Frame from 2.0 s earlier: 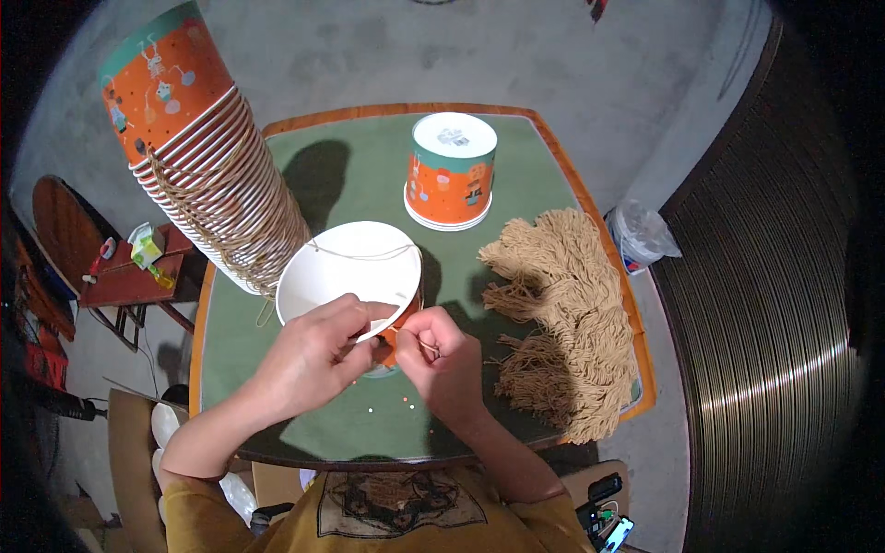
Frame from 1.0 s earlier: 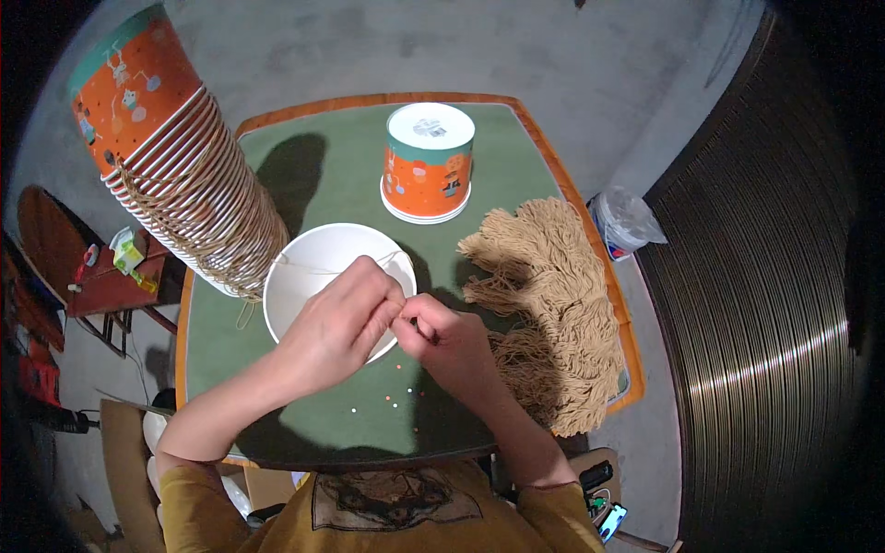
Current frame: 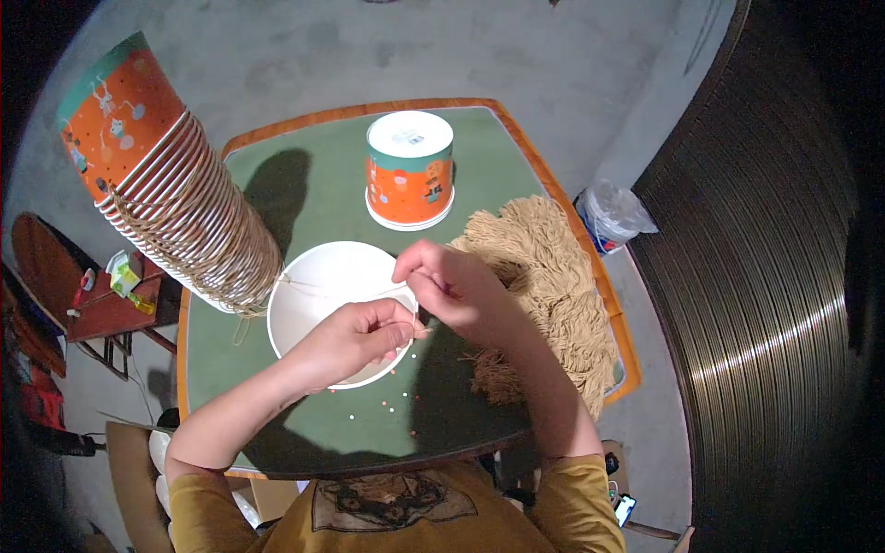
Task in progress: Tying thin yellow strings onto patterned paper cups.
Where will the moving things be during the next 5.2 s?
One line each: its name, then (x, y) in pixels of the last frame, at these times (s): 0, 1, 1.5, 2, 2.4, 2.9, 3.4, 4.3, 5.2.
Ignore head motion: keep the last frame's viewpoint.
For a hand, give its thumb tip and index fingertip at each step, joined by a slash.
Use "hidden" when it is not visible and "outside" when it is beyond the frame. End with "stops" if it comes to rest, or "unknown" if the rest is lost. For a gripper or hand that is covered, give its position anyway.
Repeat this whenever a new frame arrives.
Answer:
thin yellow string: (357, 289) (331, 296) (329, 298) (328, 304) (330, 305) (331, 306) (331, 306) (327, 306) (330, 298)
left hand: (415, 331)/(419, 339) (398, 334)/(405, 320) (389, 338)/(395, 313) (401, 342)/(411, 313) (402, 347)/(414, 317) (398, 345)/(395, 335) (393, 345)/(387, 338) (391, 342)/(387, 338) (401, 336)/(398, 318)
right hand: (414, 286)/(404, 278) (414, 355)/(423, 342) (414, 347)/(426, 327) (410, 351)/(421, 337) (410, 347)/(421, 336) (407, 350)/(417, 344) (405, 353)/(415, 348) (408, 351)/(416, 344) (414, 347)/(419, 335)

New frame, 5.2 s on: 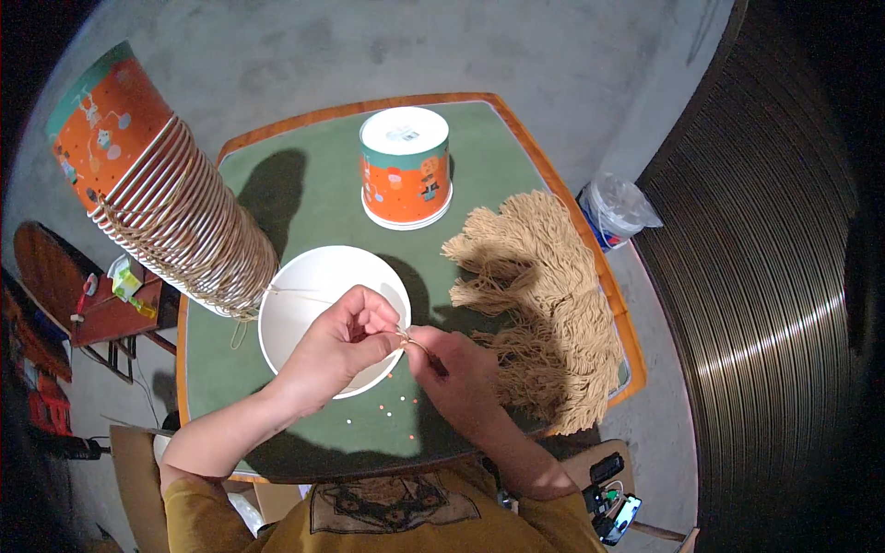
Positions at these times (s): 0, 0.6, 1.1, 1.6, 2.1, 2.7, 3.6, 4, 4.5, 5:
thin yellow string: (324, 301) (331, 308) (322, 305) (328, 303) (323, 306) (374, 321) (368, 311) stops
left hand: (396, 340)/(393, 321) (398, 351)/(400, 322) (385, 355)/(385, 348) (388, 355)/(386, 347) (388, 354)/(382, 342) (309, 367)/(298, 351) (356, 381)/(368, 381) (351, 381)/(363, 381) (360, 383)/(374, 380) (347, 356)/(362, 354)
right hand: (410, 350)/(416, 338) (414, 343)/(420, 337) (417, 353)/(421, 348) (412, 367)/(419, 351) (407, 373)/(414, 364) (382, 418)/(381, 411) (369, 412)/(362, 402) (371, 415)/(364, 413) (368, 413)/(367, 411) (380, 432)/(374, 430)

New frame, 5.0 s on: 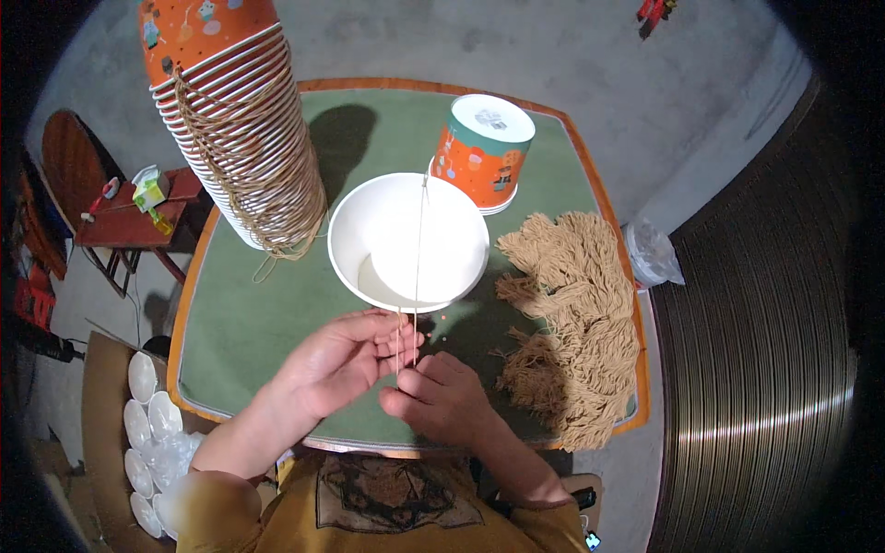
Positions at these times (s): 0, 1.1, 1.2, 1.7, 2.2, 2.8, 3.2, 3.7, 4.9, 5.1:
orange patterned paper cup: (408, 246) (384, 261) (378, 237) (387, 175) (386, 157) (392, 152) stops
orange patterned paper cup: (484, 149) (484, 149) (484, 149) (484, 149) (484, 149) (495, 150) (514, 160) (530, 145) (643, 205) (582, 207)
short stack of orange paper cups: (494, 210) (494, 210) (494, 210) (494, 210) (494, 210) (474, 191) (463, 161) (483, 129) (520, 145) (519, 121)
thin yellow string: (418, 283) (477, 226) (455, 214) (363, 232) (363, 232) (363, 232) (363, 232) (363, 232) hidden hidden
left hand: (393, 316)/(408, 318) (341, 185)/(353, 191) (352, 157)/(364, 167) (356, 98)/(362, 102) (385, 157)/(372, 140) (438, 192)/(428, 183) (457, 174)/(467, 170) (472, 152)/(485, 158) (501, 162)/(496, 156) (511, 172)/(512, 159)
right hand: (399, 406)/(397, 402) (485, 281)/(483, 260) (462, 269)/(462, 243) (448, 200)/(434, 206) (475, 174)/(474, 166) (541, 145)/(546, 140) (564, 178)/(572, 171) (576, 174)/(583, 176) (671, 278)/(668, 266) (611, 308)/(601, 284)

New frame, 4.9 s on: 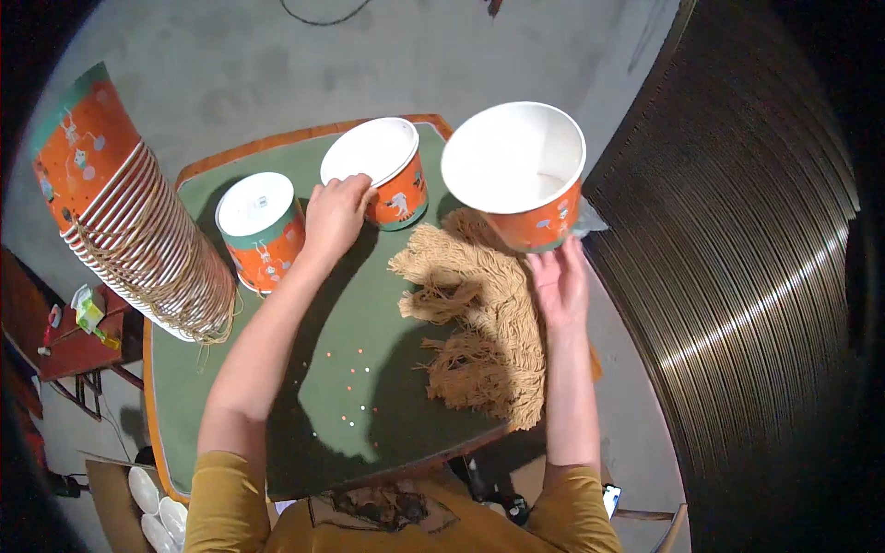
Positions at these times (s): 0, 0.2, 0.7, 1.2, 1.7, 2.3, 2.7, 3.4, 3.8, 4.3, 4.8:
orange patterned paper cup: (520, 180) (453, 208) (320, 300) (310, 301) (310, 304) (310, 304) (310, 304) (310, 304) (310, 304) (305, 299) (289, 326)
short stack of orange paper cups: (378, 173) (366, 153) (405, 182) stops
thin yellow string: hidden hidden hidden hidden hidden hidden (364, 397) (385, 401) (368, 397) (399, 359) (329, 341)
left hand: (371, 192)/(365, 187) (379, 200)/(379, 186) (344, 371)/(340, 350) (326, 376)/(329, 350) (328, 380)/(327, 343) (370, 411)/(365, 363) (314, 420)/(326, 425) (353, 426)/(355, 429) (363, 409)/(346, 406) (325, 353)/(329, 330) (283, 351)/(279, 333)
right hand: (570, 238)/(565, 228) (511, 291)/(494, 272) (401, 348)/(389, 337) (516, 334)/(508, 326) (512, 342)/(514, 339) (380, 408)/(375, 389) (409, 383)/(406, 375) (422, 387)/(423, 378) (372, 411)/(370, 395) (404, 368)/(411, 365) (337, 351)/(344, 345)

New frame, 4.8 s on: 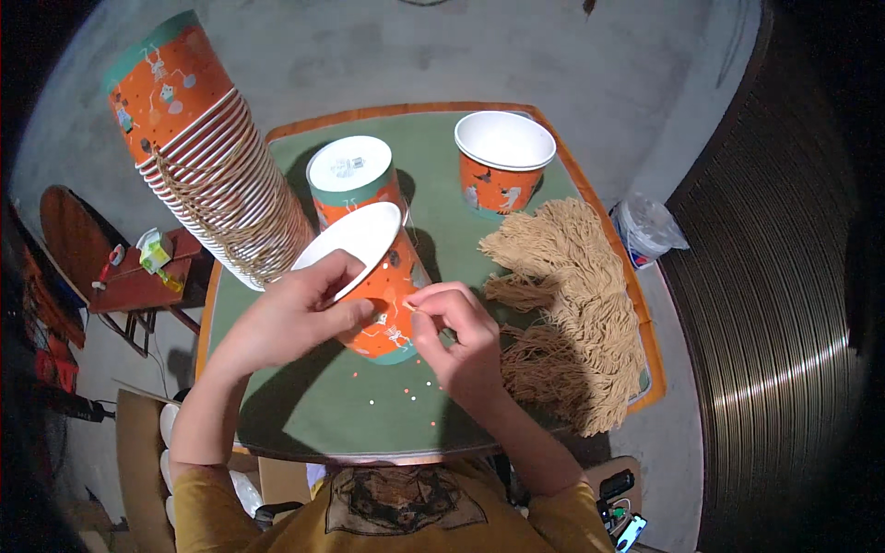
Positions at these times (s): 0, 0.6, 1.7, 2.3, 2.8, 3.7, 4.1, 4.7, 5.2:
thin yellow string: (411, 306) (408, 299) (446, 322) (459, 303) (460, 309) (465, 292) (459, 308) stops
left hand: (360, 309)/(358, 290) (386, 327)/(394, 286) (416, 309)/(408, 307) (449, 312)/(454, 301) (464, 310)/(465, 320) (457, 315)/(462, 318) (455, 317)/(462, 312) (448, 313)/(464, 291) (448, 318)/(474, 283)
right hand: (417, 318)/(426, 312) (420, 312)/(428, 307) (452, 323)/(462, 315) (451, 303)/(455, 299) (459, 276)/(441, 278) (456, 328)/(467, 326) (460, 329)/(465, 318) (474, 325)/(489, 277) (460, 324)/(467, 317)

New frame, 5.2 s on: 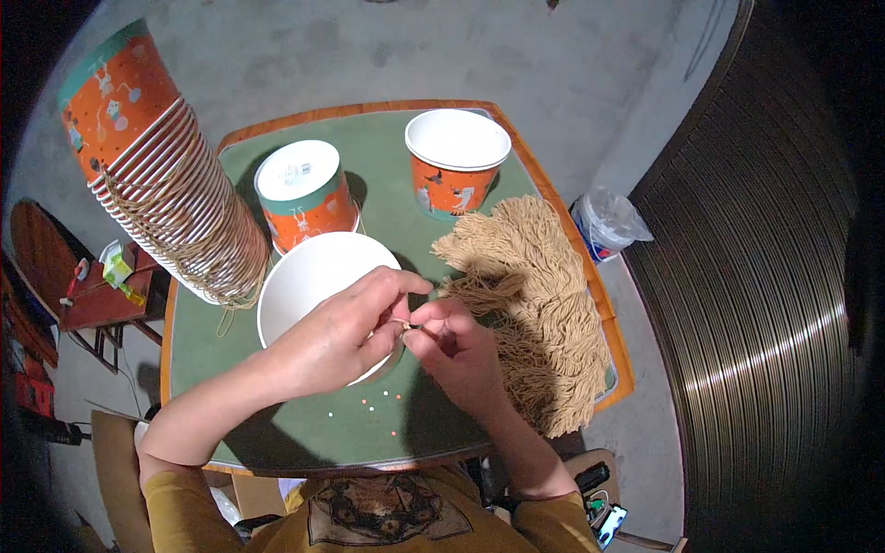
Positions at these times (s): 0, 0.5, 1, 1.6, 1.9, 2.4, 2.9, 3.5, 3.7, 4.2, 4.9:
thin yellow string: (405, 325) (406, 340) (412, 331) (411, 329) (409, 332) (411, 335) (412, 331) (414, 336) stops
left hand: (396, 330)/(421, 293) (402, 352)/(405, 335) (398, 338)/(399, 325) (392, 338)/(400, 314) (399, 344)/(393, 333) (401, 339)/(401, 317) (399, 337)/(411, 299) (403, 338)/(412, 298) (405, 339)/(414, 298) stops

